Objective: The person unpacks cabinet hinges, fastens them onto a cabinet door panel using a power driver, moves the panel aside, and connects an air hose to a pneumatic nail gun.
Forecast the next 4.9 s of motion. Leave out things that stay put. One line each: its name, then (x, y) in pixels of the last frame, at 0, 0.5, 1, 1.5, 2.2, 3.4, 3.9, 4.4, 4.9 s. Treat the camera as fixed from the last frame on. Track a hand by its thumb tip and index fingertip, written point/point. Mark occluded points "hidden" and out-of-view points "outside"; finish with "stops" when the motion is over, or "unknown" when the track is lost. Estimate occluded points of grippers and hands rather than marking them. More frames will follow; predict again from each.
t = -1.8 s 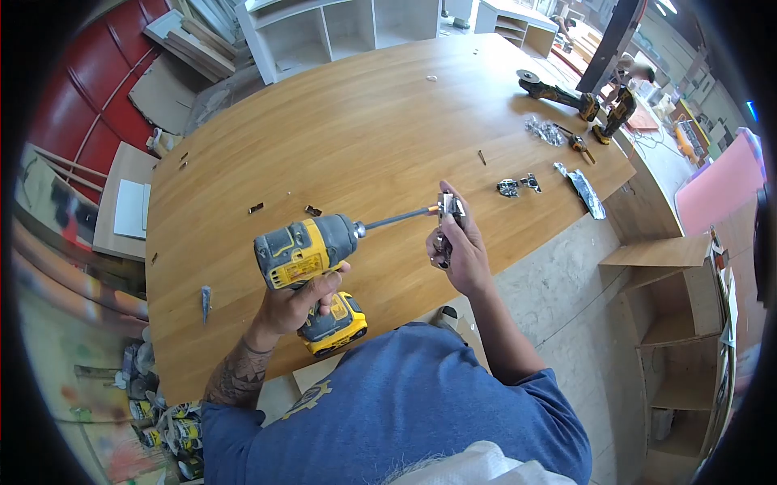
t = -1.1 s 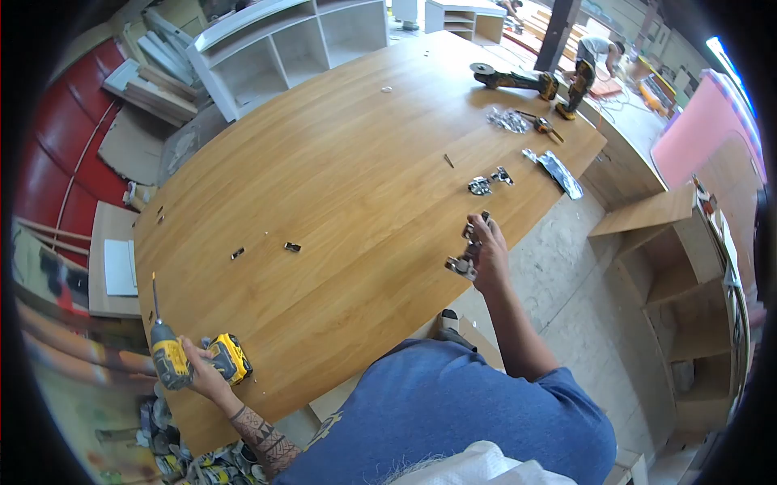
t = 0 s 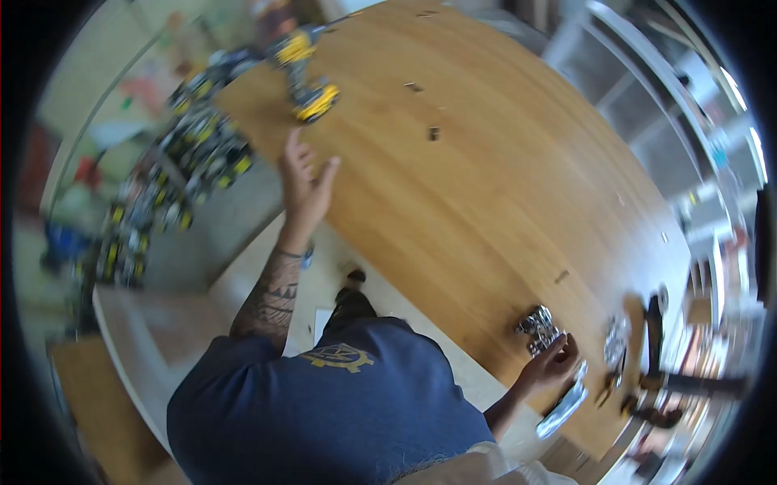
white cabinet door panel: hidden (257, 424) (257, 424) (248, 434) (249, 434) (275, 404) (178, 401) (92, 360) (74, 317)
left hand: (334, 162)/(295, 133) (331, 340)/(313, 318) (254, 424)/(238, 432) (237, 448)/(217, 457) (236, 451)/(218, 460) (255, 416)/(249, 419) (149, 477)/(127, 451) unknown
right hand: (563, 337)/(568, 337) (385, 328)/(383, 319) (335, 350)/(334, 336) (290, 390)/(292, 375) (295, 410)/(291, 394) (382, 404)/(384, 390) (350, 354)/(363, 340) (287, 310)/(289, 288) (263, 301)/(257, 306)

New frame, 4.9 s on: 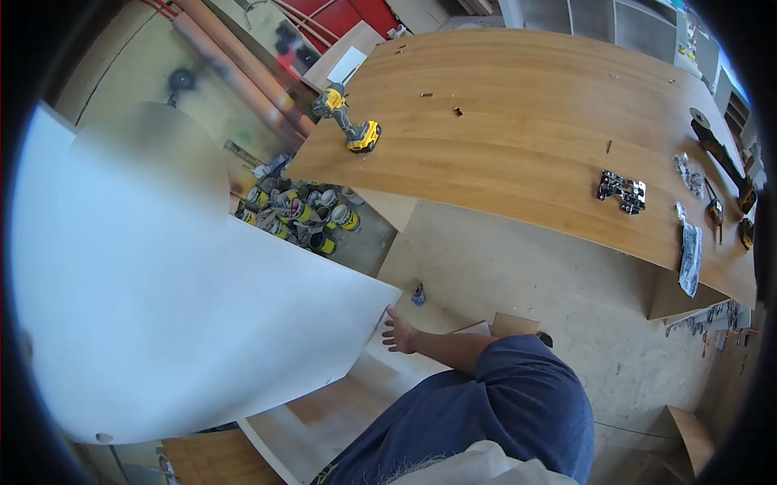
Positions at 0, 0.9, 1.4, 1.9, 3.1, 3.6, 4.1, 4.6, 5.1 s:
metal cabinet hinge: (619, 199) (619, 199) (619, 199) (619, 199) (619, 199) (619, 199) (619, 199) (683, 176) (697, 175)
white cabinet door panel: (194, 321) (432, 250) (517, 233) (558, 224) (516, 175) (518, 187) (524, 185) (531, 172) (533, 174)
right hand: (388, 305)/(385, 323) (564, 218)/(575, 230) (628, 200)/(638, 201) (666, 204)/(676, 203) (638, 167)/(656, 170) (646, 178)/(661, 192) (639, 167)/(656, 188) (668, 173)/(683, 184) (695, 193)/(701, 188)

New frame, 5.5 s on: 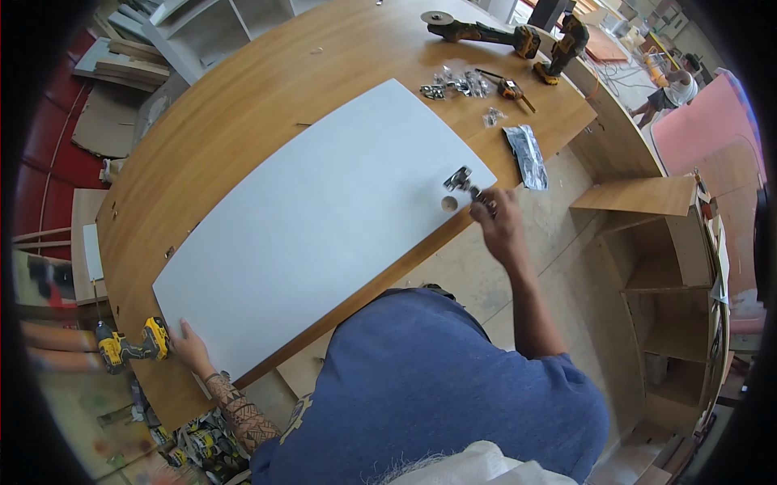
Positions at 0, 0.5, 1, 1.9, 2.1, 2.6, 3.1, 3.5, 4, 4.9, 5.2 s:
metal cabinet hinge: (469, 187) (458, 210) (458, 213) (458, 212) (459, 216) (460, 222) stops
metal cabinet hinge: (441, 89) (441, 89) (441, 89) (441, 89) (441, 89) (441, 89) (441, 89) (445, 90) (452, 81) (276, 340) (224, 385)
left hand: (181, 320)/(169, 327) (182, 322)/(170, 327) (182, 323)/(169, 327) (449, 204)/(458, 191) (448, 209)/(457, 194) (449, 216)/(457, 200) (441, 199)/(443, 188) (436, 190)/(436, 180) (405, 162)/(398, 156) (287, 353)/(247, 336) (230, 392)/(208, 389)
right hand: (475, 209)/(483, 200) (462, 228)/(467, 222) (463, 231)/(466, 223) (458, 229)/(466, 217) (460, 232)/(465, 221) (460, 239)/(466, 225) (507, 137)/(514, 120) (465, 102)/(467, 81) (483, 74)/(480, 68) (269, 326)/(270, 322) (236, 374)/(225, 361)

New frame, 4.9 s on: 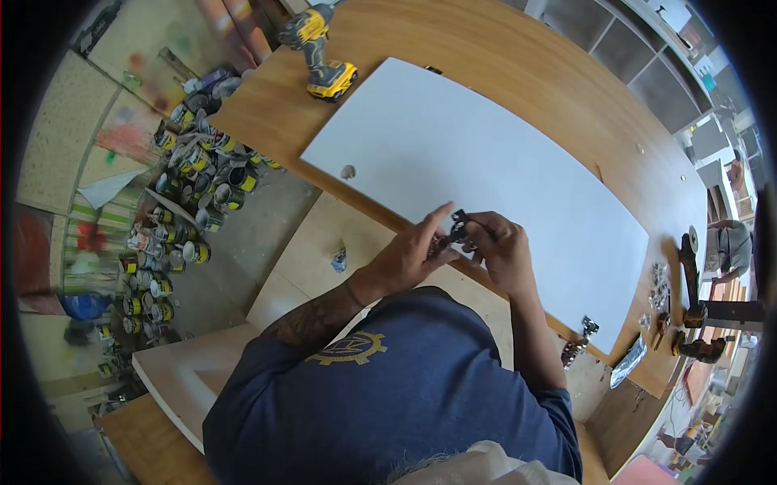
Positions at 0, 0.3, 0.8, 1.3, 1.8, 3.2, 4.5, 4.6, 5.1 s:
metal cabinet hinge: (453, 234) (336, 177) (338, 172) (334, 174) (334, 168) hidden (319, 177) (325, 181) (326, 174)
left hand: (456, 255)/(451, 203) (344, 193)/(327, 163) (346, 191)/(330, 156) (339, 192)/(334, 157) (342, 192)/(335, 157) (344, 198)/(337, 167) (331, 200)/(313, 170) (331, 199)/(312, 169) (338, 202)/(335, 168)
right hand: (474, 225)/(469, 222) (384, 198)/(389, 179) (357, 182)/(360, 160) (348, 189)/(360, 176) (341, 192)/(340, 171) (347, 204)/(338, 176) (350, 204)/(343, 170) (351, 203)/(350, 166) (351, 204)/(353, 178)

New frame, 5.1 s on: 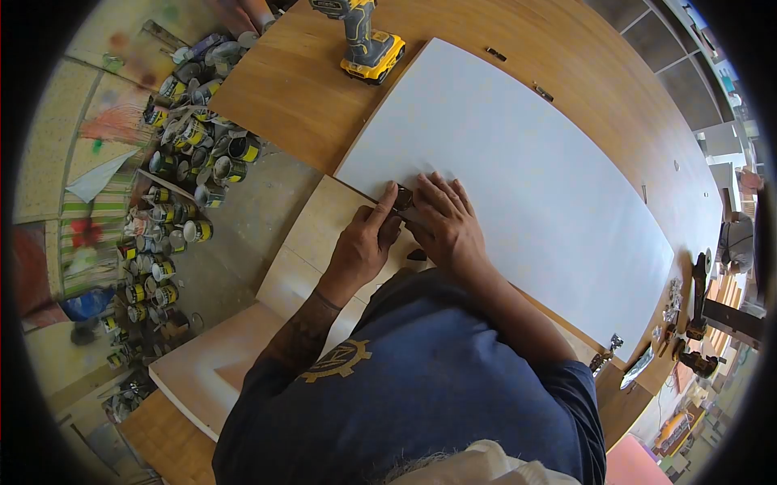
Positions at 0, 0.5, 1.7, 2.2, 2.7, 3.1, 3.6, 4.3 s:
small clear bag of screws: hidden hidden (661, 339) (643, 354) (636, 330) (632, 326) (632, 328) (632, 304)
left hand: (396, 223)/(393, 181) (394, 220)/(391, 186) (606, 306)/(620, 274) (643, 347)/(661, 337) (628, 318)/(628, 311) (625, 317)/(627, 314) (628, 314)/(630, 308) (632, 297)/(625, 295)
right hand: (412, 225)/(416, 195) (411, 232)/(409, 212) (658, 333)/(656, 336) (645, 344)/(646, 341) (637, 331)/(648, 323) (631, 323)/(641, 317) (630, 320)/(643, 314) (630, 306)/(630, 302)

